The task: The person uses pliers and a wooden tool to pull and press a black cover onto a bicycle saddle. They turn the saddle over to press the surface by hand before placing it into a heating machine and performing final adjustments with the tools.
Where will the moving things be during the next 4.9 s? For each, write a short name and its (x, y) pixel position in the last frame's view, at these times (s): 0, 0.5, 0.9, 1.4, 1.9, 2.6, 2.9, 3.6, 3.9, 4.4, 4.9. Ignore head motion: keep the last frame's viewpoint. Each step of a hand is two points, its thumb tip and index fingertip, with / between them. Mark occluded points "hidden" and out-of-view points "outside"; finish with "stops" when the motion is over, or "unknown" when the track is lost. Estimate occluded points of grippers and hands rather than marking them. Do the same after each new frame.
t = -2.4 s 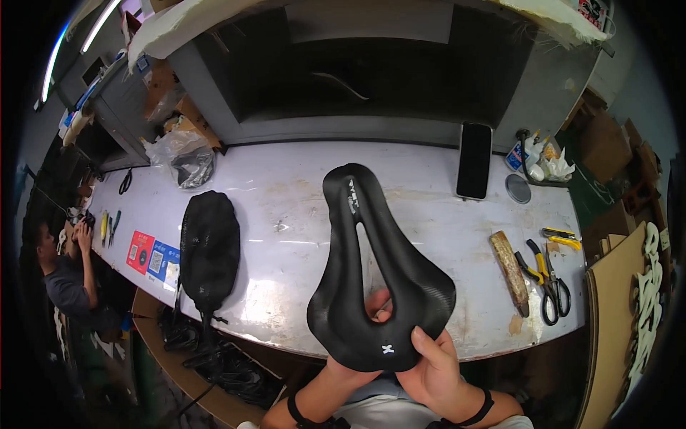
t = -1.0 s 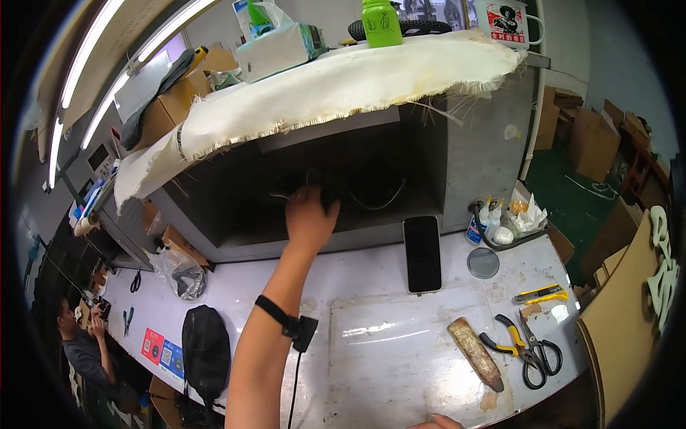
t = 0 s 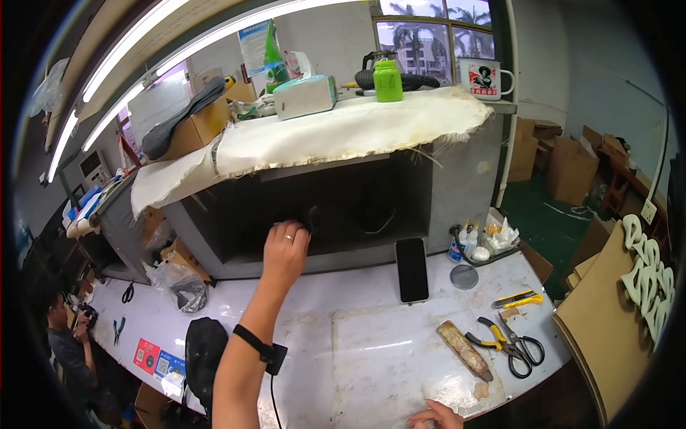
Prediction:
black bicycle saddle: (294, 218) (359, 382) (345, 396) (344, 397) (363, 408) (366, 405) (366, 406) stops
left hand: (307, 237)/(305, 233) (322, 308)/(315, 302) (327, 342)/(320, 337) (329, 376)/(318, 385) (340, 393)/(324, 401) (345, 397)/(329, 407) (340, 400)/(325, 409) (350, 405)/(336, 413) (343, 403)/(332, 414) (333, 398)/(326, 406) (388, 407)/(396, 377)
right hand: (418, 422)/(429, 399) (465, 398)/(477, 377) (443, 396)/(449, 383) (375, 390)/(384, 391) (388, 395)/(401, 396) (382, 386)/(396, 392) (386, 393)/(401, 396) (388, 402)/(395, 402) (387, 398)/(394, 399) (392, 390)/(394, 385) outside

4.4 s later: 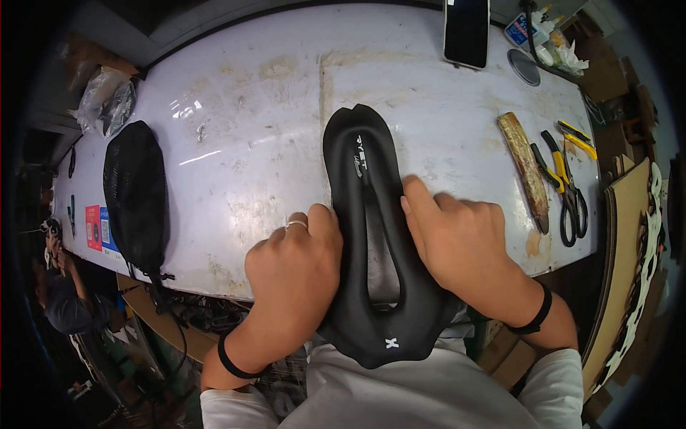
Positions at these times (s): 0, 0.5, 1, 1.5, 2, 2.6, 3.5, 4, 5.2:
black bicycle saddle: (378, 245) (385, 251) (388, 253) (387, 252) (364, 245) (378, 215) (382, 204) (382, 206) (380, 220)
left hand: (322, 224)/(311, 243) (425, 255)/(451, 196) (426, 248)/(443, 184) (404, 265)/(418, 205) (347, 302)/(370, 274) (333, 288)/(367, 275) (377, 259)/(380, 246) (395, 263)/(384, 251) (380, 284)/(386, 280)
right hand: (421, 213)/(428, 205) (411, 372)/(416, 364) (414, 381)/(411, 379) (432, 299)/(411, 271) (442, 311)/(414, 267) (481, 285)/(452, 234) (437, 252)/(452, 258) (423, 248)/(451, 263) (434, 267)/(441, 269)

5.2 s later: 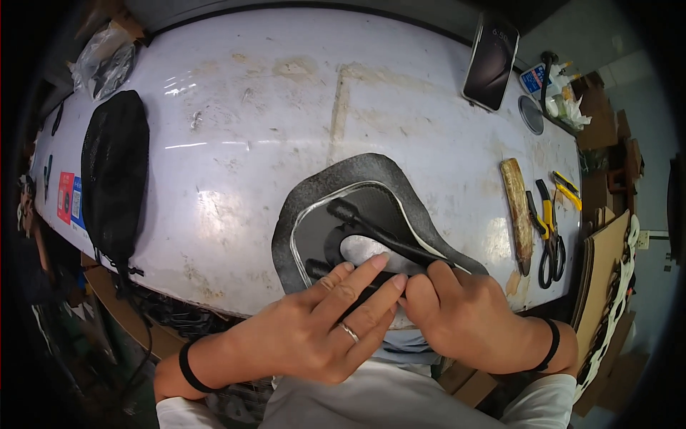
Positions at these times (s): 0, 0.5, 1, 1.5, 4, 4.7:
black bicycle saddle: (375, 245) (371, 233) (383, 218) (380, 222) stops
left hand: (368, 310)/(376, 307) (361, 299)/(384, 282) (361, 298)/(386, 273) (384, 296)/(373, 267) (422, 308)/(430, 285) (349, 271)/(360, 256)
right hand: (422, 297)/(430, 300) (420, 290)/(433, 278) (442, 279)/(471, 288) (446, 280)/(462, 296) (459, 284)/(468, 279) (416, 295)/(419, 255)

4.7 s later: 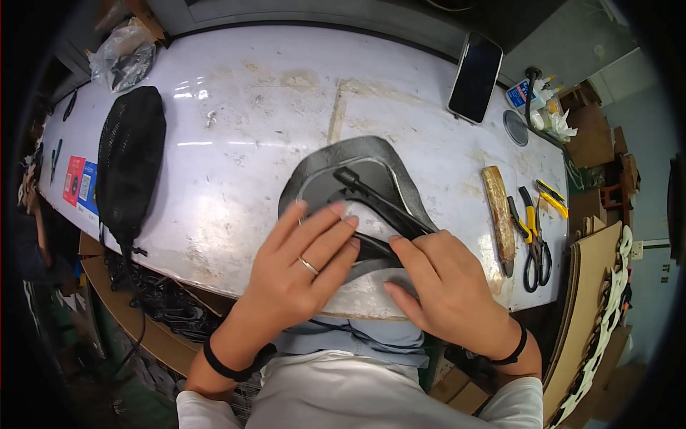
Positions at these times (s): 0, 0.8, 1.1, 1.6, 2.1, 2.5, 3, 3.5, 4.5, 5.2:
black bicycle saddle: (364, 214) (362, 238) (362, 237) (365, 244) (367, 245) (368, 246) (375, 238) (385, 233) (391, 247) (391, 246)
left hand: (338, 261)/(349, 246) (357, 302)/(357, 284) (353, 301)/(368, 291) (354, 309)/(380, 284) (351, 309)/(371, 284) (342, 291)/(348, 288) (364, 292)/(374, 273) (335, 274)/(377, 249) (359, 272)/(370, 248) (364, 274)/(364, 268)
right hand: (399, 287)/(400, 246) (408, 300)/(412, 294) (404, 296)/(410, 291) (407, 323)/(419, 300) (391, 327)/(410, 293) (351, 327)/(366, 295) (421, 330)/(441, 306) (393, 320)/(406, 294) (417, 287)/(436, 284) (407, 284)/(425, 287)

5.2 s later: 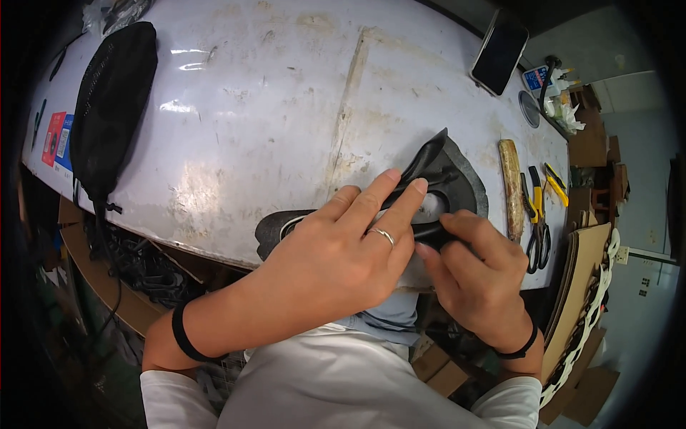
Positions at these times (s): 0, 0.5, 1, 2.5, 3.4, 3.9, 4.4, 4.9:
yellow and black pliers: (535, 209) (535, 209) (535, 209) (535, 209) (535, 209) (535, 209) (578, 224) (462, 206)
left hand: (379, 236)/(380, 229) (387, 238)/(395, 230) (364, 266)/(404, 247) (410, 274)/(423, 261) (351, 254)/(352, 244) (318, 273)/(347, 257) (335, 275)/(361, 254) (345, 273)/(362, 257)
right hand: (426, 250)/(448, 254) (430, 246)/(451, 247) (440, 253)/(454, 255) (448, 254)/(458, 245) (401, 275)/(392, 258) (497, 237)/(510, 212) (597, 229)/(593, 209) (571, 163)/(518, 114)

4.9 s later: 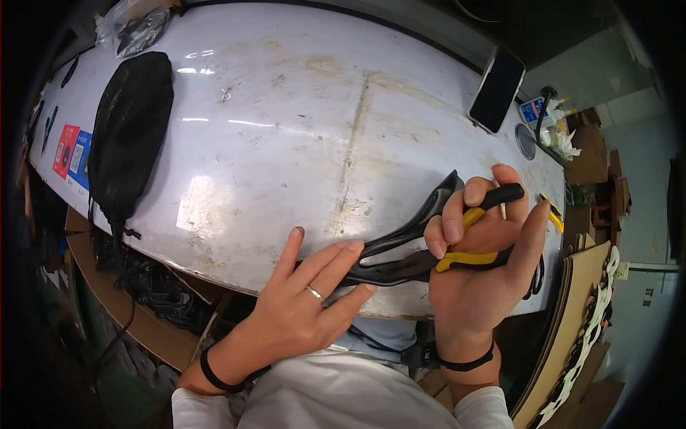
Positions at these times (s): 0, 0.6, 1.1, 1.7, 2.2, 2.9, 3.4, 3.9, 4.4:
black bicycle saddle: (407, 247) (401, 245) (399, 245) (398, 246) (405, 251) (402, 253) (409, 239) (431, 238) (462, 254)
yellow and black pliers: (450, 249) (442, 253) (444, 250) (439, 266) (495, 306) (489, 313) (527, 326) (547, 261) (550, 268)
left hand: (347, 304)/(362, 290) (347, 307)/(365, 292) (341, 307)/(356, 286) (365, 307)/(368, 274) (366, 305)/(364, 281) (358, 318)/(357, 294) (391, 309)/(399, 279) (395, 288)/(427, 242) (429, 314)/(409, 235)
right hand: (551, 208)/(503, 166) (545, 203)/(500, 185) (539, 196)/(506, 189) (552, 247)/(503, 197) (582, 344)/(577, 270) (531, 363)/(544, 306) (551, 374)/(564, 330) (518, 268)/(534, 242) (442, 314)/(501, 247)

